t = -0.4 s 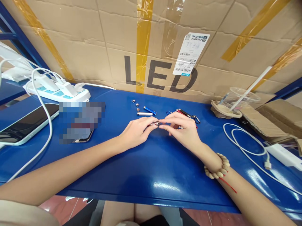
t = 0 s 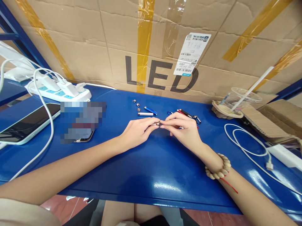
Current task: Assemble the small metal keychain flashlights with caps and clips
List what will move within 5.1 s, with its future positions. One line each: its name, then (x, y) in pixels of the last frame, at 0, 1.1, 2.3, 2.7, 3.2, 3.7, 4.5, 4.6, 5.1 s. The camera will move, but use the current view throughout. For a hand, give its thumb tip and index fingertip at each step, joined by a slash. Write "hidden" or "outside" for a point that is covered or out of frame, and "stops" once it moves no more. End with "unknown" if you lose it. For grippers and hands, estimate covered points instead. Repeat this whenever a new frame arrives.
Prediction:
left hand: (157, 125)/(160, 123) (158, 125)/(161, 124) (158, 124)/(160, 123) (158, 124)/(160, 124) (158, 125)/(160, 125) (157, 125)/(159, 124) (156, 126)/(157, 127) (156, 126)/(155, 128) (158, 127)/(161, 125)
right hand: (162, 126)/(159, 124) (162, 126)/(160, 125) (162, 126)/(160, 124) (162, 126)/(160, 124) (162, 126)/(160, 125) (161, 126)/(160, 127) (160, 128)/(160, 129) (159, 128)/(160, 130) (156, 130)/(161, 132)

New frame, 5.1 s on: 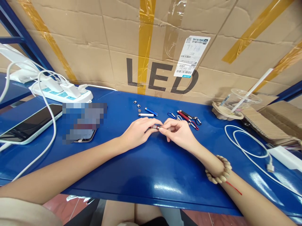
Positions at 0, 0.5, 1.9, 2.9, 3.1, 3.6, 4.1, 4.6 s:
left hand: (158, 128)/(162, 126) (157, 127)/(159, 127) (157, 126)/(159, 127) (157, 128)/(156, 131) stops

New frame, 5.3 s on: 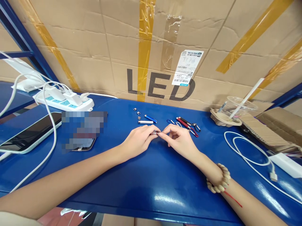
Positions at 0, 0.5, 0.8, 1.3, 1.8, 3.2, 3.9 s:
left hand: (156, 134)/(159, 134) (154, 132)/(158, 129) (155, 133)/(159, 133) (156, 137)/(153, 139) (156, 136)/(159, 135) (157, 134)/(159, 134) (158, 137)/(160, 125)
right hand: (157, 133)/(162, 138) (160, 133)/(158, 129) (160, 135)/(160, 134) (156, 140)/(162, 140) (156, 137)/(161, 139) (159, 135)/(155, 134) (157, 135)/(152, 134)

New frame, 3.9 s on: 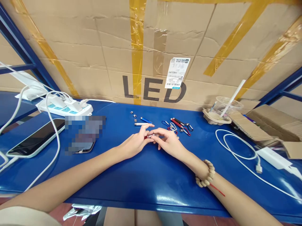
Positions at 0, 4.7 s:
red metal keychain flashlight: (149, 136) (142, 139)

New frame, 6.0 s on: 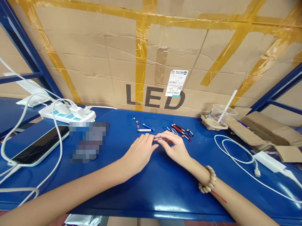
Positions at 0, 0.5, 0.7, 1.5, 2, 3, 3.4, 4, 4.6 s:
red metal keychain flashlight: (156, 139) (153, 143) (152, 143) (149, 140) (151, 145) (150, 142) (149, 142) stops
left hand: (156, 144)/(154, 141) (153, 145)/(157, 146) (154, 145)/(157, 142) (152, 141)/(155, 140) (153, 145)/(152, 149) (153, 143)/(157, 143) stops
right hand: (158, 138)/(154, 138) (156, 143)/(149, 135) (157, 143)/(149, 133) (156, 141)/(153, 136) (156, 146)/(155, 143) (154, 143)/(160, 147) (157, 142)/(155, 139) stops

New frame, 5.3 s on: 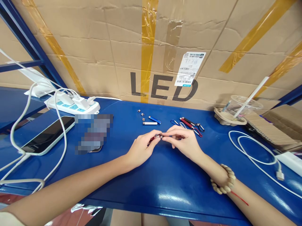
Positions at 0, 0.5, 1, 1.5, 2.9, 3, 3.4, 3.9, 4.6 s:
right hand: (163, 139)/(162, 136) (163, 140)/(163, 139) (163, 140)/(163, 138) (164, 141)/(164, 140) stops

